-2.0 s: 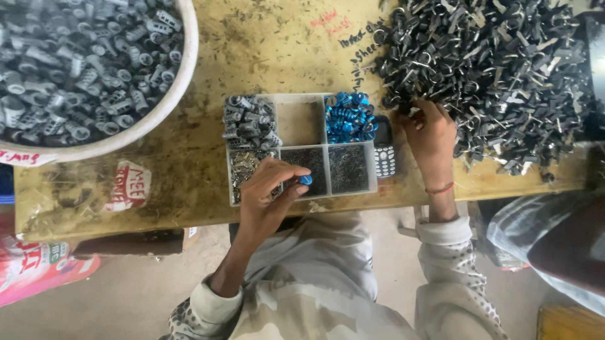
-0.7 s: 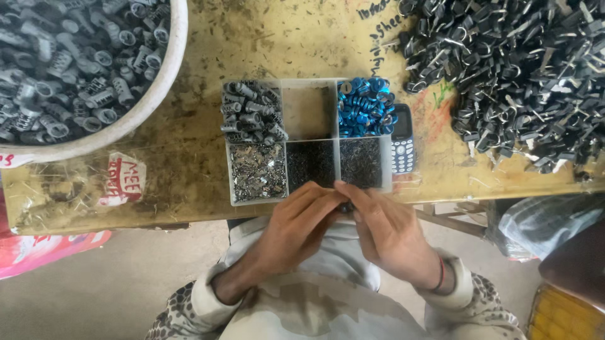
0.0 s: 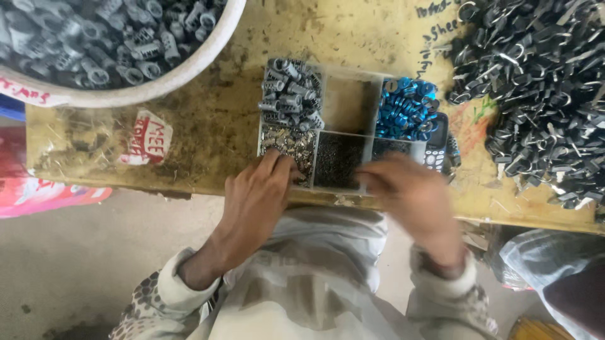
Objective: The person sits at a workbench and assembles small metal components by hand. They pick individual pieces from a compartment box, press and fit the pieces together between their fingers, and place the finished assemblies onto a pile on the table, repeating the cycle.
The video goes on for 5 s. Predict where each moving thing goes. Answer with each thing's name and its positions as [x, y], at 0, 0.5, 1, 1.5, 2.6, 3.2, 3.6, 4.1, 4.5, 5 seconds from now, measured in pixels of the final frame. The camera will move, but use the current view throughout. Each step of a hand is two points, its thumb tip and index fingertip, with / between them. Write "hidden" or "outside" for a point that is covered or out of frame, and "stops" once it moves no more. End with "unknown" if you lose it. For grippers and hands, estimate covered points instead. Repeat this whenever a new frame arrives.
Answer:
left hand: [288, 180]/[286, 175] [294, 173]/[285, 162] [296, 168]/[302, 160] [302, 179]/[303, 171] [352, 207]/[364, 193] [354, 202]/[364, 189] [351, 207]/[359, 191] [344, 197]/[346, 192] [352, 194]/[355, 188] [349, 205]/[352, 200]
right hand: [367, 177]/[366, 167] [362, 161]/[362, 157] [363, 172]/[362, 166] [361, 176]/[365, 169] [367, 204]/[367, 198] [369, 209]/[371, 203] [368, 216]/[372, 204] [400, 183]/[400, 175] [376, 202]/[382, 193] [361, 212]/[366, 202]

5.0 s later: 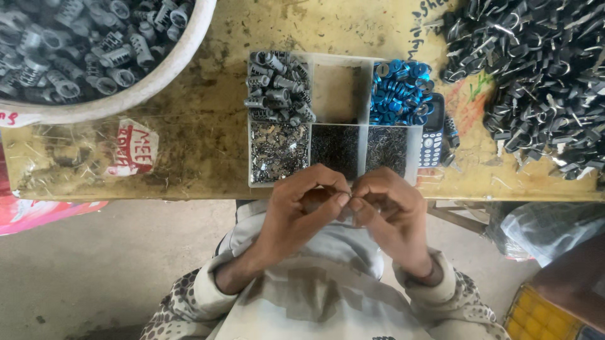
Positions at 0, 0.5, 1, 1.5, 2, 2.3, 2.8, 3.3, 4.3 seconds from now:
gray slotted lock cylinder: hidden hidden [344, 186] [338, 193] [346, 197] [345, 202] [345, 198] [333, 193] [355, 193]
left hand: [341, 198]/[342, 193] [326, 206]/[327, 203] [330, 191]/[327, 190] [334, 199]/[330, 198] [335, 199]/[340, 184] [332, 199]/[333, 196] [334, 201]/[334, 199] [329, 190]/[334, 183] [341, 211]/[343, 203]
right hand: [353, 203]/[358, 193] [339, 155]/[344, 129] [354, 185]/[341, 168] [364, 197]/[343, 185] [348, 202]/[353, 184] [347, 207]/[354, 191] [353, 200]/[356, 189] [401, 137]/[392, 129] [371, 197]/[364, 182]

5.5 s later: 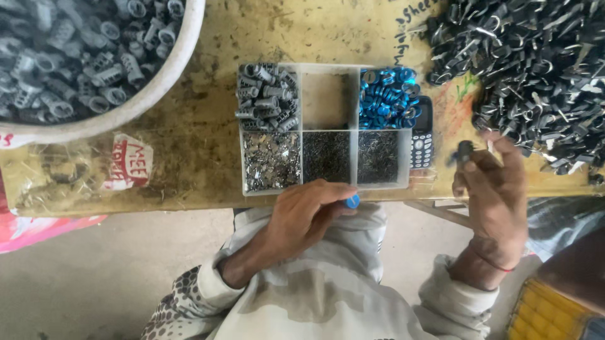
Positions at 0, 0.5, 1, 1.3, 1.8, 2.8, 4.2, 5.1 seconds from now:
lock cylinder with blue cap: [464, 153] [388, 169] [358, 177] hidden hidden hidden hidden hidden
gray slotted lock cylinder: [345, 201] [336, 198] [347, 216] hidden hidden hidden hidden hidden
black-headed key: hidden [366, 192] [356, 218] hidden hidden hidden hidden hidden
left hand: [347, 207]/[350, 191] [328, 205]/[329, 192] [334, 232]/[338, 223] [295, 186]/[294, 173] [278, 167]/[272, 166] [333, 185]/[336, 169] [331, 185]/[337, 177] [330, 194]/[336, 185]
right hand: [463, 165]/[472, 135] [353, 201]/[386, 191] [350, 240]/[354, 198] [391, 171]/[412, 135] [338, 173]/[332, 156] [350, 179]/[335, 175] [353, 185]/[355, 178] [348, 193]/[351, 185]

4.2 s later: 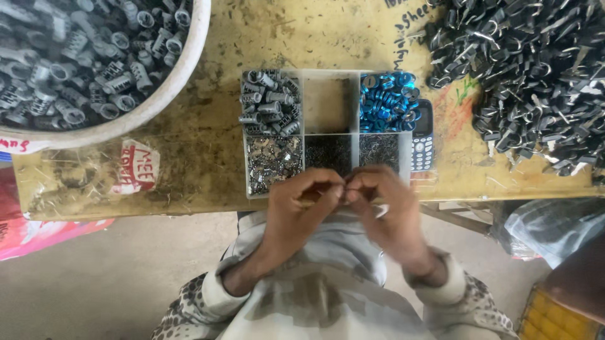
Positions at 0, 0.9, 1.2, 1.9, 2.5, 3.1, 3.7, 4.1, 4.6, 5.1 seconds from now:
gray slotted lock cylinder: hidden hidden hidden [297, 93] [345, 193] [334, 192] [342, 200] [347, 196] [356, 196] [344, 205]
shiny blue cap: hidden hidden hidden hidden hidden hidden hidden [394, 120] [368, 192] [349, 205]
left hand: [335, 189]/[340, 181] [333, 198]/[339, 188] [331, 201]/[335, 192] [313, 203]/[316, 200] [328, 196]/[323, 195] [330, 203]/[322, 205] [337, 208]/[341, 204] [335, 203]/[340, 197] [343, 208]/[345, 200] [326, 218]/[343, 194]
right hand: [356, 188]/[358, 181] [351, 197]/[354, 189] [350, 198]/[356, 191] [295, 94]/[302, 82] [341, 197]/[337, 180] [359, 200]/[343, 187] [382, 122]/[384, 105] [401, 110]/[398, 114] [373, 207]/[360, 185] [357, 213]/[358, 180]

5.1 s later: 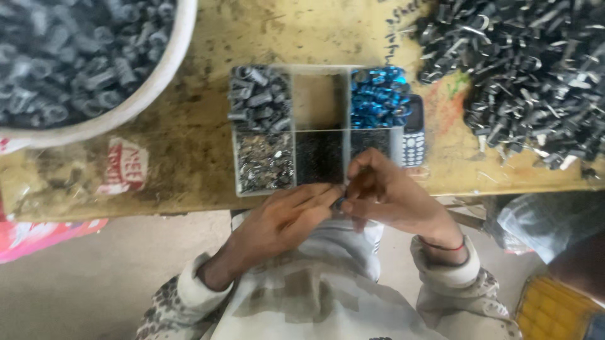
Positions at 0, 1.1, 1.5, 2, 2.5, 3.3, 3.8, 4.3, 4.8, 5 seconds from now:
gray slotted lock cylinder: [337, 203] [327, 199] [340, 197] [345, 199] [385, 174] [457, 128] stops
shiny blue cap: [341, 203] [333, 201] [345, 197] [350, 199] [387, 175] [449, 133] stops
black-headed key: hidden [544, 115] [392, 195] [374, 194] [365, 200] [443, 146] stops
left hand: [318, 216]/[334, 191] [333, 208]/[338, 189] [345, 205]/[349, 184] [342, 205]/[346, 187] [345, 210]/[343, 193] [263, 173]/[266, 159] [269, 176]/[263, 173] [308, 184]/[313, 171] [323, 179]/[330, 165] [327, 182]/[335, 168]
right hand: [350, 210]/[350, 178] [567, 112]/[549, 120] [395, 191]/[390, 179] [387, 194]/[395, 180] [360, 201]/[368, 182] [451, 168]/[460, 142] [327, 173]/[329, 163] [335, 173]/[333, 163] [342, 177]/[336, 174] [340, 182]/[337, 173]

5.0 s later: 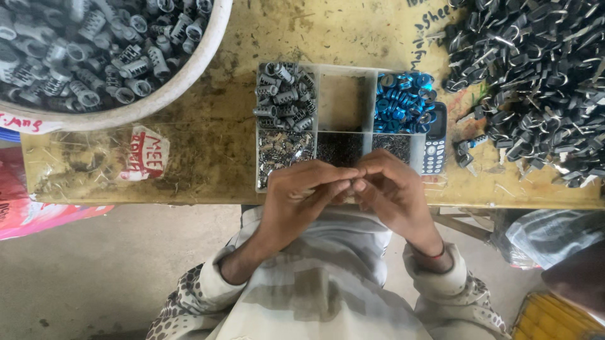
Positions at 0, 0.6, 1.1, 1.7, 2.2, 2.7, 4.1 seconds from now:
left hand: [345, 185]/[354, 171] [338, 192]/[341, 187] [338, 193]/[340, 187] [356, 192]/[359, 182] [353, 193]/[360, 187] [352, 195]/[357, 190] [331, 210]/[337, 205]
right hand: [357, 185]/[354, 176] [386, 176]/[389, 171] [401, 161]/[397, 155] [375, 187]/[385, 181] [368, 198]/[372, 192] [368, 197]/[372, 189] [351, 167]/[347, 153]

